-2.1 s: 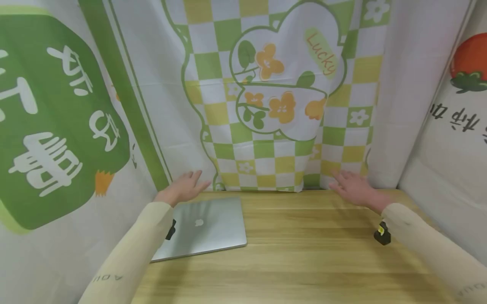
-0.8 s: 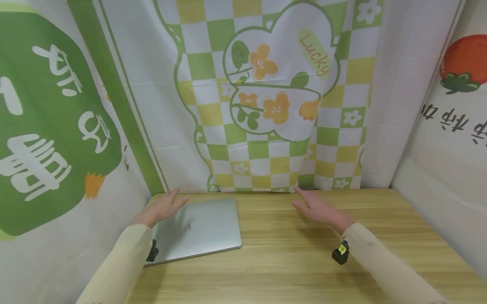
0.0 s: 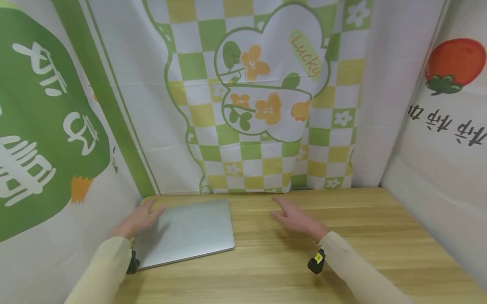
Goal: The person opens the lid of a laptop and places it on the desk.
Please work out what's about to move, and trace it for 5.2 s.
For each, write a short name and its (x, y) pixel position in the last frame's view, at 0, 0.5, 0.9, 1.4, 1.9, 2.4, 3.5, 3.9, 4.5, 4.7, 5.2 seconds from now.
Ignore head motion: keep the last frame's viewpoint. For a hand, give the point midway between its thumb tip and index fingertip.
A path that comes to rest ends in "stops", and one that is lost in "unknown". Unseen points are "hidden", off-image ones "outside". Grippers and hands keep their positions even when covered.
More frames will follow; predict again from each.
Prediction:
left hand: (158, 200) (152, 205) (149, 207) (146, 214) (144, 216) (144, 218) (147, 218) (148, 220) (149, 221) stops
right hand: (265, 203) (252, 212) (244, 216) (235, 223) (226, 225) (222, 225) (227, 226) (228, 231) stops

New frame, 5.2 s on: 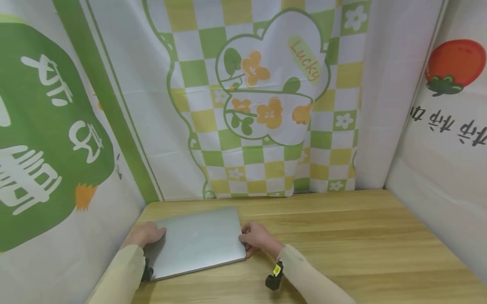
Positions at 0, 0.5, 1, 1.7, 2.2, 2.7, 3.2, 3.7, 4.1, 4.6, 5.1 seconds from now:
silver laptop: (195, 240) (197, 241) (201, 242) (205, 244) (209, 243) (212, 244) (217, 245) (218, 246) (220, 246) (224, 247) (228, 247)
left hand: (155, 230) (157, 231) (160, 232) (164, 232) (167, 233) (172, 235) (177, 235) (178, 236) (179, 237) (182, 236) (185, 236)
right hand: (234, 235) (237, 237) (240, 238) (244, 240) (248, 240) (251, 241) (256, 241) (258, 241) (259, 241) (264, 243) (268, 244)

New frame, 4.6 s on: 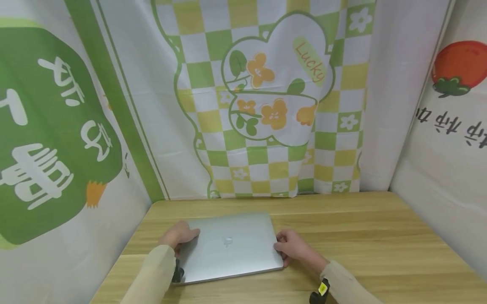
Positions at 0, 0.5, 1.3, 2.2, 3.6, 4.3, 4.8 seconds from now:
silver laptop: (228, 245) (232, 246) (235, 247) (240, 247) (247, 247) (251, 247) (254, 247)
left hand: (187, 234) (190, 234) (193, 233) (198, 234) (205, 233) (208, 233) (211, 231)
right hand: (267, 242) (271, 243) (275, 244) (279, 245) (287, 246) (290, 247) (293, 246)

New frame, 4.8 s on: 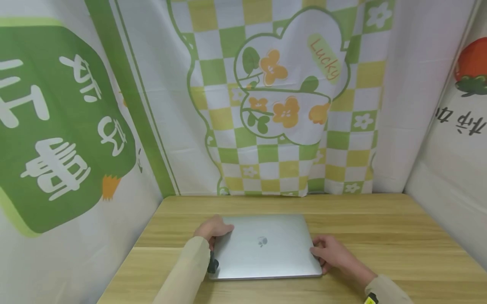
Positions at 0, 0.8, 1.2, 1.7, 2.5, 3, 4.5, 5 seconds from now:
silver laptop: (263, 245) (271, 242) (276, 242) (282, 244) (289, 246) stops
left hand: (221, 228) (228, 221) (232, 221) (236, 220) (241, 218) (243, 219) (243, 230) (245, 240)
right hand: (302, 246) (312, 245) (316, 246) (322, 247) (331, 249) (333, 250) (314, 245) (303, 255)

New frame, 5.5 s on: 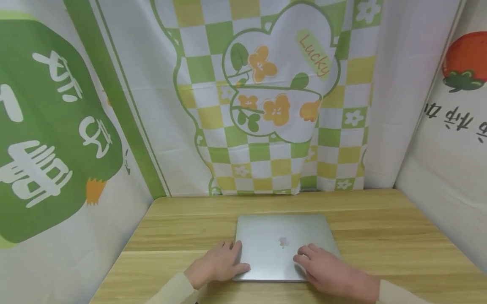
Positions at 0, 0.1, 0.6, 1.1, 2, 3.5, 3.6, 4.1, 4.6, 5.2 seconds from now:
left hand: (238, 251) (238, 253) (236, 259) (233, 260) unknown
right hand: (291, 261) (290, 263) (281, 290) (281, 287) (273, 284) (267, 284) (266, 283) (266, 275) (271, 261) (273, 247)

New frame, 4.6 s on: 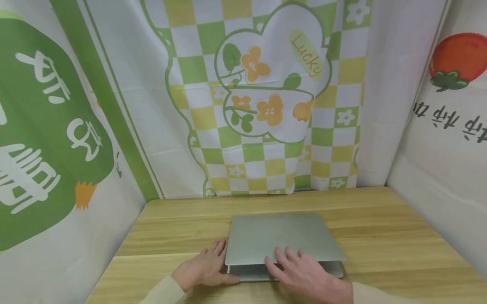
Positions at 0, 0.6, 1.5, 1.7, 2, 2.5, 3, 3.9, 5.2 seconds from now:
silver laptop: (280, 242) (280, 241) (280, 240) (281, 239) (281, 237) (280, 234) (280, 232) (279, 229) (279, 225)
right hand: (266, 261) (268, 247) (271, 220) (272, 214) (271, 205) (271, 194) (273, 184) (278, 174) (297, 164)

